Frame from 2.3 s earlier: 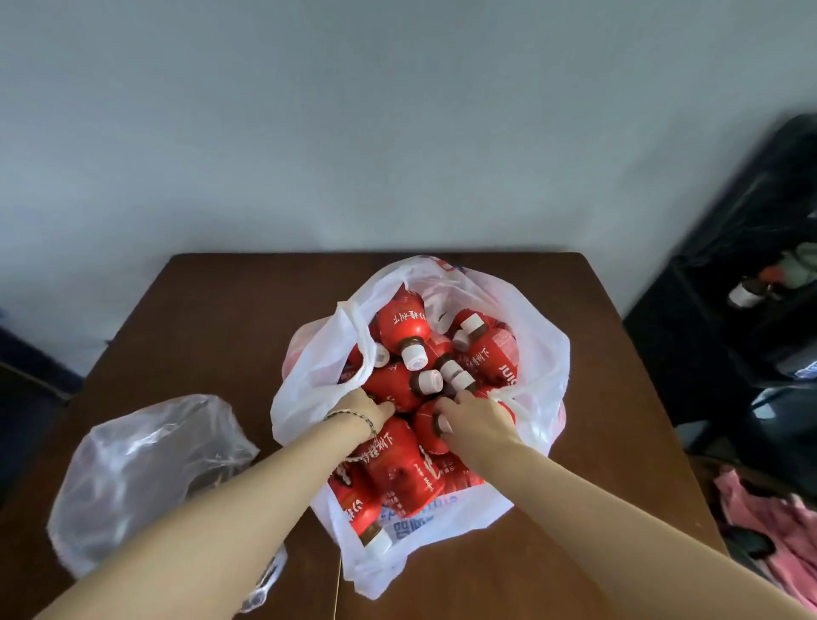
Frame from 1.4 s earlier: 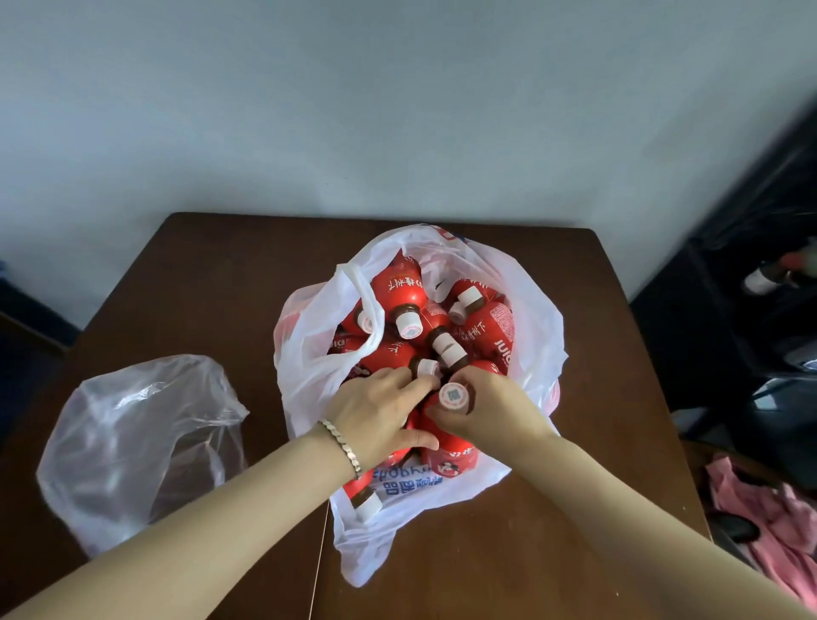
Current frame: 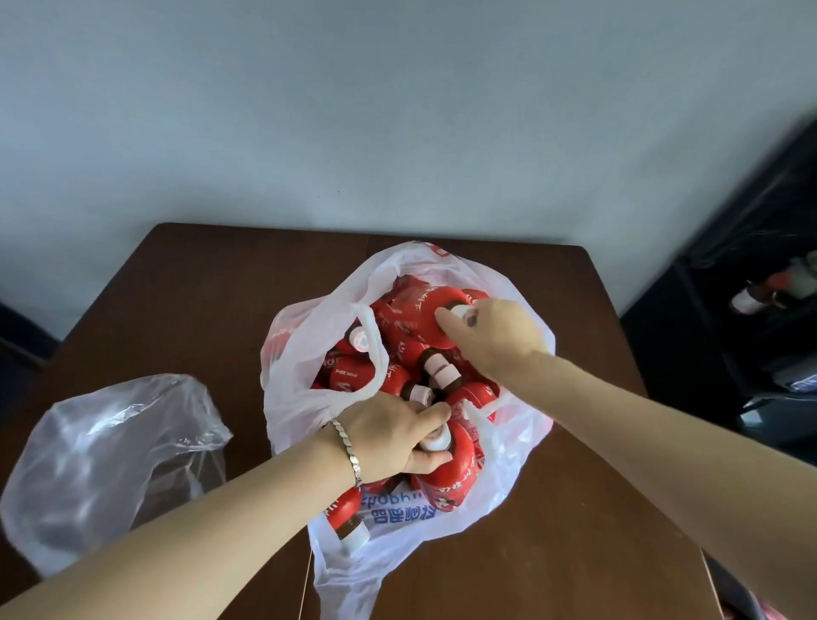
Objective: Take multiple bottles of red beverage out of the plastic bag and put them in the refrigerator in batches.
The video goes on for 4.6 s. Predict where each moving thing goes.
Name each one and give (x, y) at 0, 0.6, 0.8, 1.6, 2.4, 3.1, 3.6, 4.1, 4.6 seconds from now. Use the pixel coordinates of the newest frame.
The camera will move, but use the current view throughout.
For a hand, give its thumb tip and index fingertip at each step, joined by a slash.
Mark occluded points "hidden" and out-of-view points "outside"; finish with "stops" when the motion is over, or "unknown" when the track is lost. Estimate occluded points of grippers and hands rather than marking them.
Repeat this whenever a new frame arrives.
red juice bottle with white cap: (379, 478) (364, 502) (389, 477) hidden hidden hidden hidden hidden hidden
red juice bottle with white cap: (447, 465) (456, 465) (502, 438) hidden hidden hidden hidden hidden hidden
red juice bottle with white cap: (430, 316) (570, 408) (631, 454) hidden hidden hidden hidden hidden hidden
left hand: (449, 452)/(445, 413) (488, 425)/(481, 364) (559, 402)/(540, 329) unknown
right hand: (443, 307)/(481, 342) (564, 373)/(632, 400) (636, 394)/(709, 446) unknown

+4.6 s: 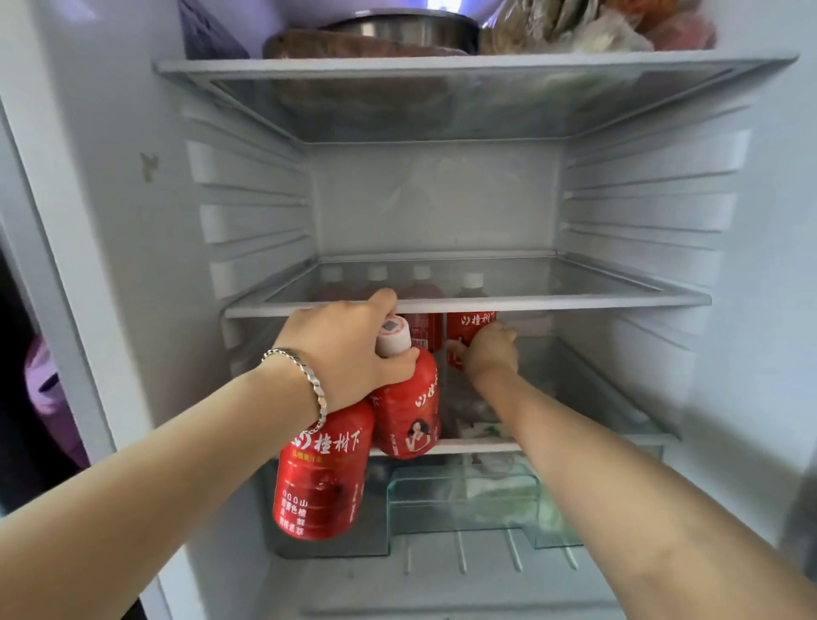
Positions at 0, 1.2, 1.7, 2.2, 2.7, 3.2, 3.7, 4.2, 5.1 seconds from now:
red juice bottle with white cap: (323, 468) (347, 419) (348, 390) (346, 360) (349, 351) (322, 326) (328, 331) (340, 329) hidden
red juice bottle with white cap: (405, 398) (423, 400) (423, 395) (503, 333) (505, 308) (511, 318) (511, 318) (511, 318) hidden
left hand: (426, 339)/(391, 319) (372, 292)/(358, 305) (382, 367)/(379, 341) (380, 375)/(347, 317) (380, 370)/(346, 311) (335, 344)/(324, 303) (345, 371)/(354, 328) (350, 385)/(344, 393) unknown
right hand: (449, 343)/(493, 328) (392, 396)/(404, 351) (385, 390)/(407, 342) (478, 316)/(522, 316) (439, 343)/(520, 323) (433, 368)/(440, 370) (411, 386)/(415, 394) (376, 397)/(367, 409) unknown

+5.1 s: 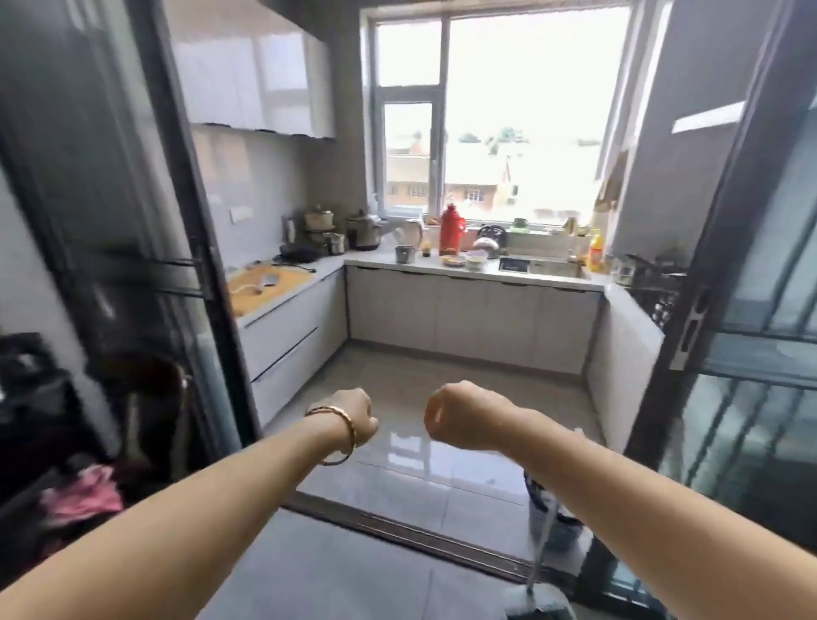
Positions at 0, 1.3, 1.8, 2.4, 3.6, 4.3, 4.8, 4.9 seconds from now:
right hand: (435, 416)/(432, 426) outside outside outside outside outside outside outside

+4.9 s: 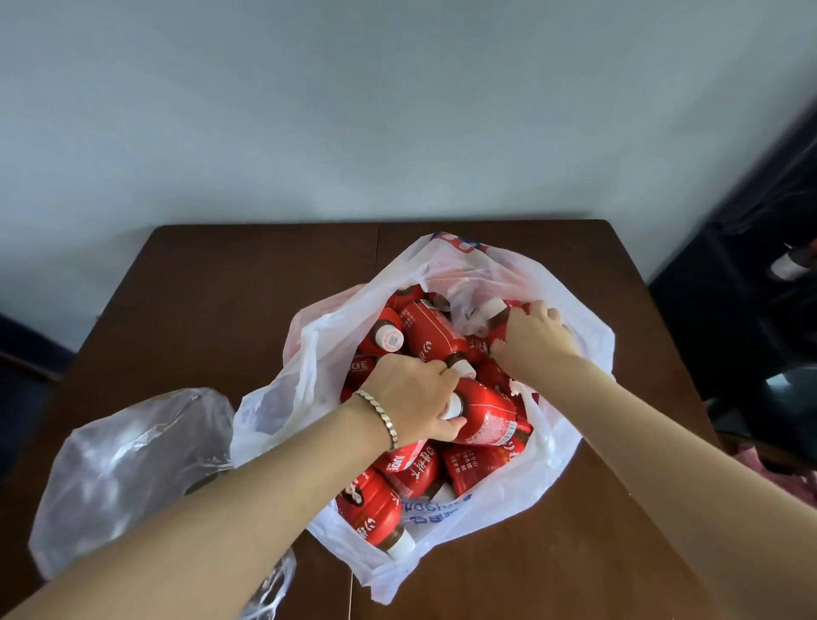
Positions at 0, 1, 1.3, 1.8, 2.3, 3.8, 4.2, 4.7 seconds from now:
red juice bottle with white cap: (401, 453) (366, 461) (438, 488) hidden hidden hidden hidden hidden
red juice bottle with white cap: (484, 413) (467, 436) (595, 525) hidden hidden hidden hidden hidden
red juice bottle with white cap: (511, 327) (557, 410) (724, 573) hidden hidden hidden hidden hidden
left hand: (462, 425)/(439, 386) (469, 406)/(440, 379) (624, 467)/(596, 428) unknown
right hand: (497, 329)/(508, 313) (539, 352)/(557, 336) (735, 507)/(747, 474) unknown

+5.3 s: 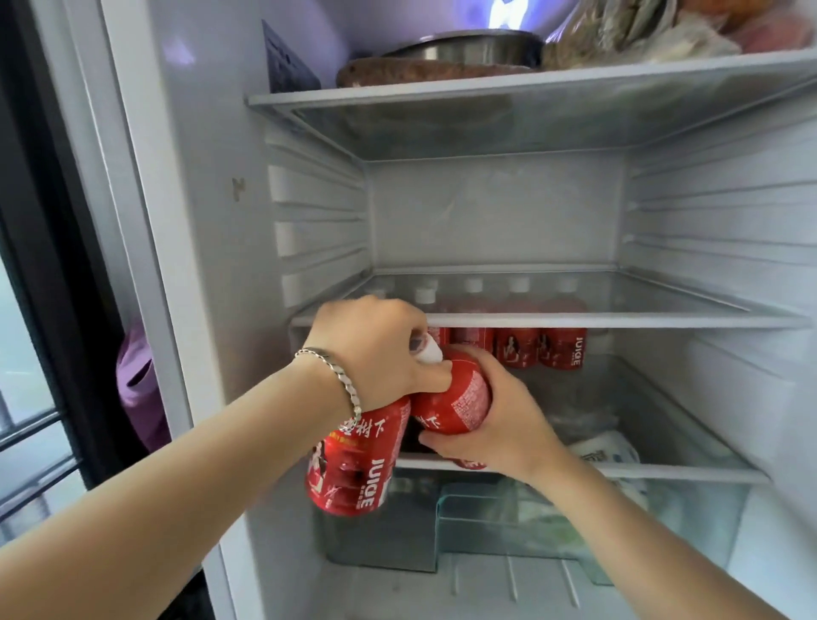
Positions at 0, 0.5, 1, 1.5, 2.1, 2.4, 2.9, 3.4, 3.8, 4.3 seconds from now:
red juice bottle with white cap: (356, 451) (433, 422) (439, 405) (481, 359) (493, 342) (493, 342) (493, 342) (493, 342) hidden hidden
red juice bottle with white cap: (453, 399) (507, 418) (516, 410) (541, 363) (535, 347) (548, 342) (548, 342) (548, 342) hidden hidden
left hand: (462, 352)/(423, 336) (456, 328)/(440, 346) (441, 354)/(445, 334) (504, 364)/(449, 324) (467, 360)/(459, 378) (437, 365)/(438, 377) (430, 408)/(427, 404) outside unknown
right hand: (415, 441)/(438, 354) (470, 432)/(501, 364) (480, 419)/(521, 360) (519, 374)/(567, 344) (511, 370)/(545, 341) (474, 363)/(494, 355) (466, 413)/(461, 425) outside unknown

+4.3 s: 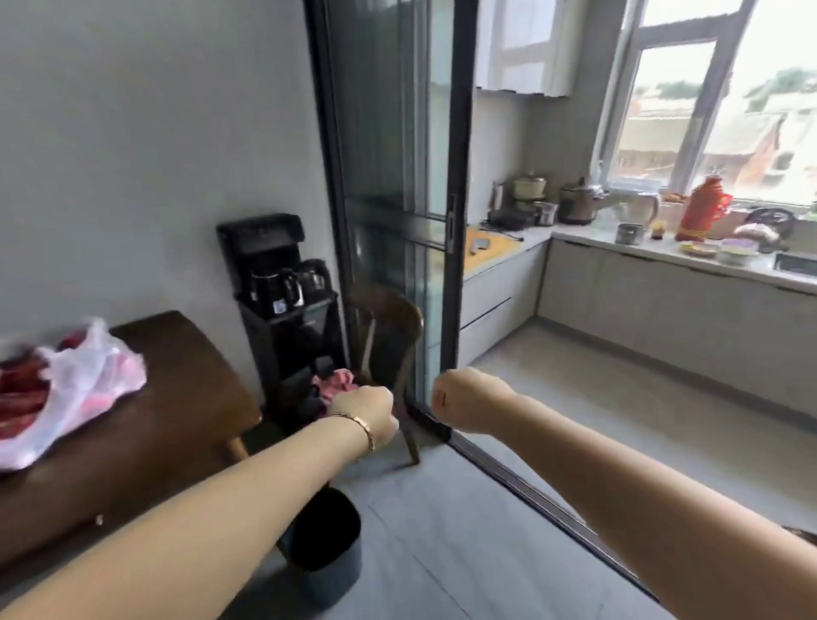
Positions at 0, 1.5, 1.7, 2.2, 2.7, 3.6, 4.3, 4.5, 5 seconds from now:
red juice bottle with white cap: hidden (38, 361) (38, 361) (38, 361) (38, 361) hidden (37, 358) (22, 359) outside
left hand: (387, 408)/(385, 409) outside outside outside outside outside outside outside outside
right hand: (439, 399)/(438, 405) outside outside outside outside outside (25, 379)/(14, 378) outside outside

